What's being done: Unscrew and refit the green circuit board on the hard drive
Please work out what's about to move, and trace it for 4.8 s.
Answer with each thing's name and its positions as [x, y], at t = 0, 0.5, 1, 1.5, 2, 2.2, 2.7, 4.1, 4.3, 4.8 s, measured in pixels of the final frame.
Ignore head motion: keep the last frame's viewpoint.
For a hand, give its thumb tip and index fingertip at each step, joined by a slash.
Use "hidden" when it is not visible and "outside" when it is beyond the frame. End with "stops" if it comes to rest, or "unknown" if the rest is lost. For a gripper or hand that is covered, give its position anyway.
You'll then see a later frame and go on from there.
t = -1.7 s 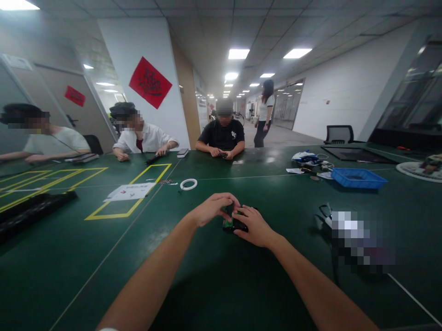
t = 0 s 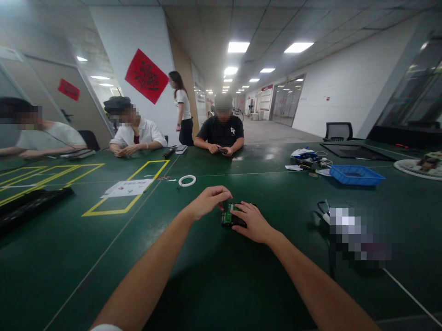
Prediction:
left hand: [231, 193]/[232, 198] [230, 193]/[234, 194] [226, 189]/[230, 192] [225, 189]/[225, 189] [223, 187]/[226, 190] [224, 190]/[226, 190] [223, 187]/[224, 190] [228, 189]/[227, 190] stops

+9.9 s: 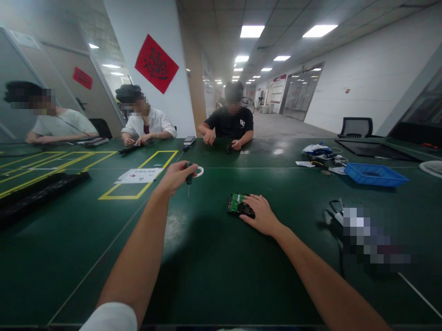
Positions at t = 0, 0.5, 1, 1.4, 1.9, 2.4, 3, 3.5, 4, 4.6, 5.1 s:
dark-handled screwdriver: [189, 177] [197, 188] [206, 182] [235, 191] [236, 191] [236, 193] [227, 189] [227, 197] [228, 196] [254, 245] [250, 240]
left hand: [197, 166]/[196, 171] [200, 190]/[197, 191] [209, 183]/[207, 186] [245, 195]/[243, 198] [247, 196]/[246, 199] [244, 199]/[245, 200] [233, 193]/[234, 191] [236, 198]/[231, 198] [236, 202]/[231, 197] [303, 279]/[308, 269] [297, 269]/[305, 260]
right hand: [242, 214]/[242, 201] [243, 211]/[246, 196] [254, 197]/[253, 190] [247, 202]/[245, 197] [250, 202]/[247, 201] [249, 202]/[246, 201] [253, 198]/[250, 198] [260, 196]/[259, 197] [261, 199]/[261, 201] [256, 196]/[256, 197] [252, 198]/[249, 198]

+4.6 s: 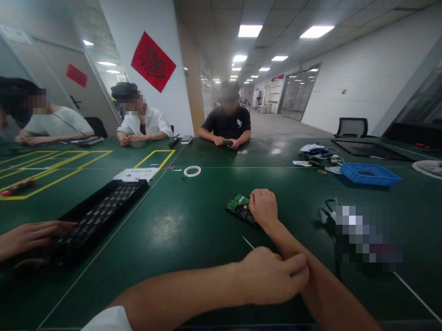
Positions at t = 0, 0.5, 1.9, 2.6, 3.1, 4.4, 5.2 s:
dark-handled screwdriver: [251, 245] [247, 240] [228, 198] [228, 199] [229, 199] [222, 198] [220, 194]
left hand: [298, 278]/[304, 267] [293, 268]/[301, 258] [236, 201]/[231, 204] [236, 203]/[232, 204] [237, 204]/[233, 203] [232, 202]/[226, 205] [230, 200]/[223, 195]

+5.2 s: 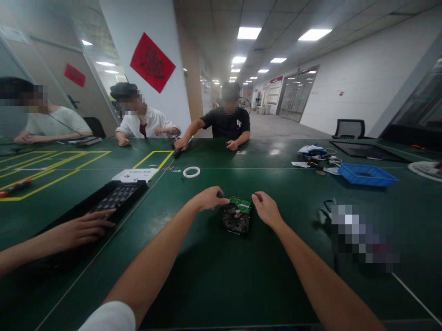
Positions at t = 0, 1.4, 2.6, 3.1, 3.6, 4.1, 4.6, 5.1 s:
dark-handled screwdriver: [220, 195] [227, 186] [230, 189] [229, 190] [229, 188] [228, 190] [234, 194] [236, 193]
left hand: [230, 200]/[223, 196] [233, 191]/[233, 183] [234, 194]/[240, 183] [241, 192]/[244, 187] [239, 189]/[244, 184] [241, 187]/[242, 185] [239, 184]/[238, 185] [239, 185]/[243, 185]
right hand: [253, 195]/[254, 194] [241, 207]/[245, 194] stops

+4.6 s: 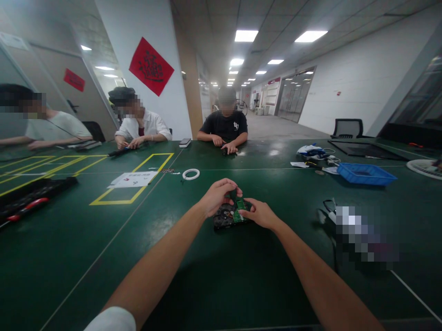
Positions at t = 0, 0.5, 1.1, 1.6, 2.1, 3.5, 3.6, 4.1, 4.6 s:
left hand: [237, 186]/[237, 187] [237, 187]/[242, 187] [237, 185]/[245, 191] [238, 188]/[241, 189] [235, 187]/[240, 193] [233, 185]/[237, 190] [232, 185]/[237, 191] [233, 186]/[235, 189] [235, 186]/[239, 190]

